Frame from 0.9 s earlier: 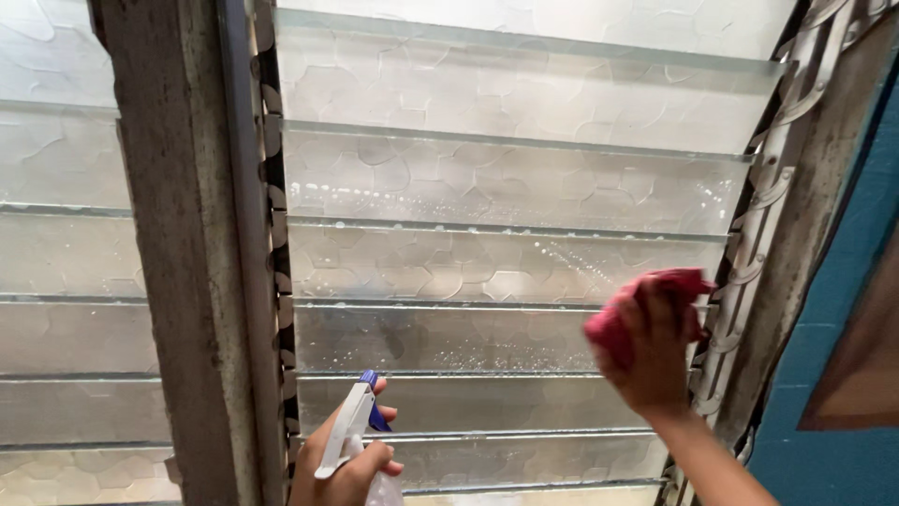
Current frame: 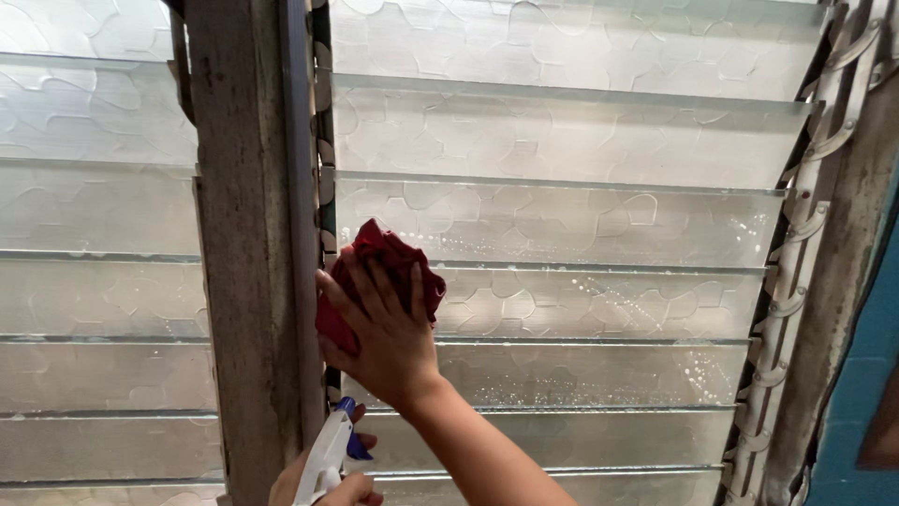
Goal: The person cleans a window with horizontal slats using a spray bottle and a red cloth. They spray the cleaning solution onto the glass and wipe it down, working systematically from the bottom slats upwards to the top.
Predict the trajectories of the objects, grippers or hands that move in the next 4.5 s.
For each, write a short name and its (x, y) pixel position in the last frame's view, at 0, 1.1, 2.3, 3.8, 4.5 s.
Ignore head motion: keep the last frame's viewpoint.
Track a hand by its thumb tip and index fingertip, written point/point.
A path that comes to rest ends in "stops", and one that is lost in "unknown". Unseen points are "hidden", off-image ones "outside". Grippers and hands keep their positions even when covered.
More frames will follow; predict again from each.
spray bottle with pink liquid: (330, 471) (250, 420) (266, 419) (272, 441) (265, 439)
red cloth: (382, 284) (680, 301) (492, 205) (511, 388) (569, 448)
left hand: (365, 471)/(348, 419) (300, 346)/(310, 325) (303, 356)/(327, 332) (306, 366)/(329, 344) (301, 366)/(322, 340)
right hand: (320, 342)/(320, 275) (622, 335)/(652, 280) (438, 269)/(437, 202) (459, 438)/(458, 382) (553, 496)/(525, 472)

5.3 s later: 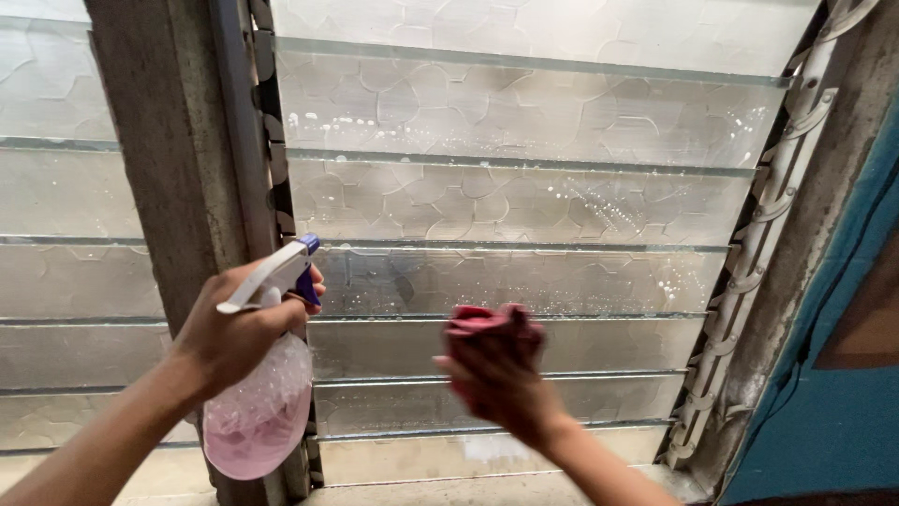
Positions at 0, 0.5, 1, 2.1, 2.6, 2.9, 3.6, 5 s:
spray bottle with pink liquid: (261, 372) (252, 390) (254, 390) (262, 390) (253, 395) (249, 399) (305, 467) outside
red cloth: (493, 344) (348, 390) (598, 391) (656, 447) (378, 464) (345, 465) (661, 455) hidden
left hand: (301, 311)/(317, 292) (279, 323)/(296, 305) (280, 327)/(294, 308) (286, 329)/(304, 309) (283, 329)/(299, 309) (277, 328)/(293, 309) (340, 381)/(352, 363) outside
right hand: (456, 388)/(442, 359) (330, 459)/(297, 441) (593, 451)/(556, 430) (669, 486)/(614, 468) outside/(351, 503) outside/(307, 503) (656, 458)/(659, 419) unknown

